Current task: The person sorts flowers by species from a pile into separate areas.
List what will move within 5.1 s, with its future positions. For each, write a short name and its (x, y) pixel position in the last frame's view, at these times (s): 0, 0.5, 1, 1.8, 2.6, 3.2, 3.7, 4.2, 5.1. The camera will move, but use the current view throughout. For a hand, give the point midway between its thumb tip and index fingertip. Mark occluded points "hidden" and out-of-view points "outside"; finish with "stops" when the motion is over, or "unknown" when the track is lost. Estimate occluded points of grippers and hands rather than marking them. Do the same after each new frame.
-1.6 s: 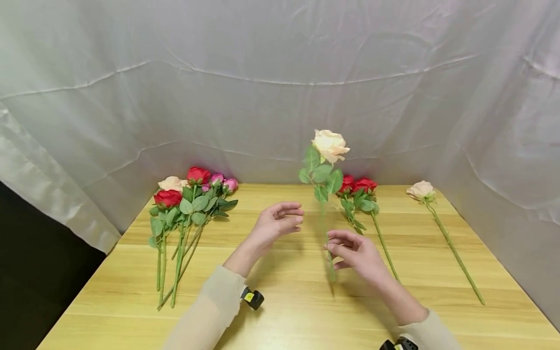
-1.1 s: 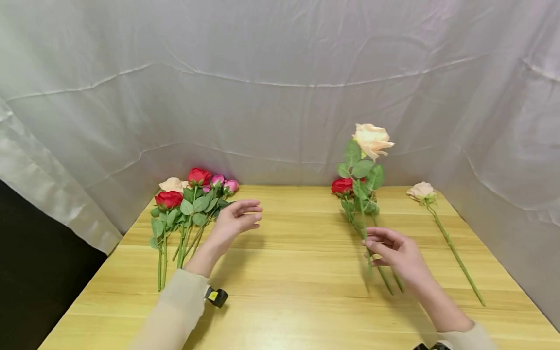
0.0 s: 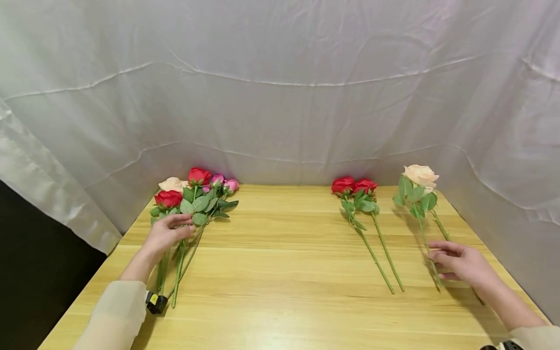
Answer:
long-stemmed red rose: (190, 211) (191, 218) (191, 222) (193, 222) (193, 217) (210, 205) (243, 196) (282, 197) (299, 205)
left hand: (194, 221) (194, 223) (190, 227) (193, 228) (197, 220) (215, 208) (249, 205) (285, 205) (303, 210)
right hand: (427, 250) (434, 249) (435, 249) (435, 251) (432, 249) (418, 223) (368, 222) (324, 231) (308, 245)

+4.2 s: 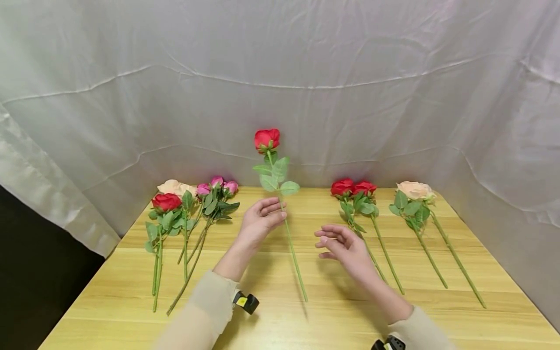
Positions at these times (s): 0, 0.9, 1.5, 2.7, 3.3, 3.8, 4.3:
long-stemmed red rose: (281, 199) (299, 207) (306, 206) (375, 212) (376, 229) stops
left hand: (284, 207) (302, 212) (300, 209) (215, 210) (187, 220) (186, 229) (187, 232)
right hand: (324, 233) (307, 247) (314, 245) (381, 246) (393, 260) stops

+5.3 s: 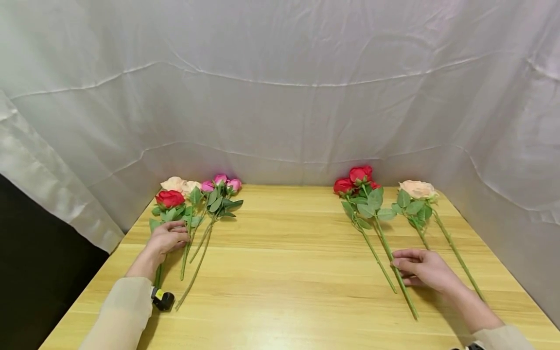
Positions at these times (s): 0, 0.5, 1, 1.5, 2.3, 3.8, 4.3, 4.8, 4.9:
short-stemmed cream rose: (191, 222) (189, 222) (195, 217) (209, 204) (282, 199) (311, 198) (337, 194) (380, 198) (387, 200)
left hand: (188, 229) (187, 228) (194, 221) (208, 210) (278, 206) (310, 209) (291, 208) (246, 205) (238, 205)
right hand: (394, 258) (395, 258) (399, 248) (385, 235) (330, 236) (316, 246) (341, 241) (382, 240) (390, 241)

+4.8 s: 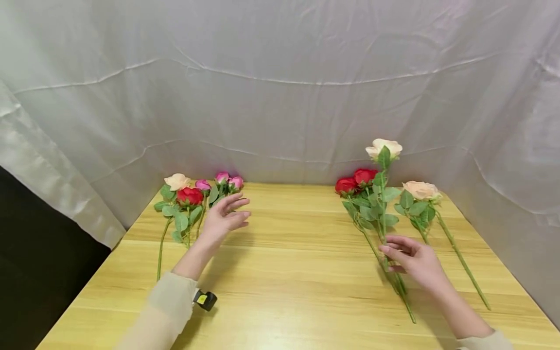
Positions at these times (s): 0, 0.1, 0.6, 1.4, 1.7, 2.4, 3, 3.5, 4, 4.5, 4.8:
short-stemmed cream rose: (383, 199) (390, 201) (426, 210) (435, 219) stops
short-stemmed pink rosebud: (227, 193) (227, 193) (227, 193) (227, 193) (222, 209) (223, 211) (221, 206) (228, 193) (265, 186) (298, 184) (305, 189)
left hand: (247, 203) (239, 204) (214, 212) (212, 228) (212, 229) (212, 230) (213, 224) (228, 214) (270, 211) (301, 212) (309, 216)
right hand: (384, 241) (391, 242) (425, 252) (447, 260) (447, 260) (449, 259) (447, 244) (414, 223) (356, 223) (325, 232) (316, 238)

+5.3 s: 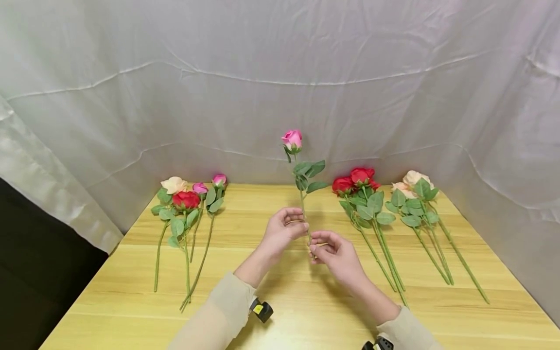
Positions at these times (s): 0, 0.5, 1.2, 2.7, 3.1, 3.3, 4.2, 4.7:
short-stemmed pink rosebud: (301, 192) (302, 190) (319, 203) (314, 224) stops
left hand: (308, 220) (307, 218) (256, 209) (213, 224) (211, 226) (210, 227) (210, 227) (213, 222)
right hand: (312, 242) (314, 241) (331, 243) (331, 263) (329, 262) (329, 261) (331, 259) (341, 239)

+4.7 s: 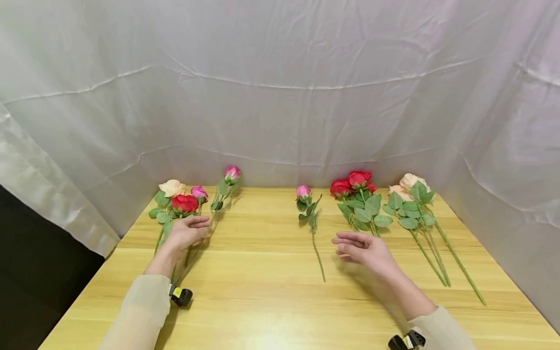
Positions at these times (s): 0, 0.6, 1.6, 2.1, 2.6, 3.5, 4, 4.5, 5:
long-stemmed pink rosebud: (210, 227) (239, 212) (299, 216) (300, 217) (312, 211) (335, 234) (336, 246) stops
left hand: (211, 224) (241, 211) (300, 212) (301, 211) (285, 208) (216, 210) (203, 216) (200, 221) (201, 227)
right hand: (339, 241) (325, 230) (300, 244) (302, 243) (314, 239) (339, 253) stops

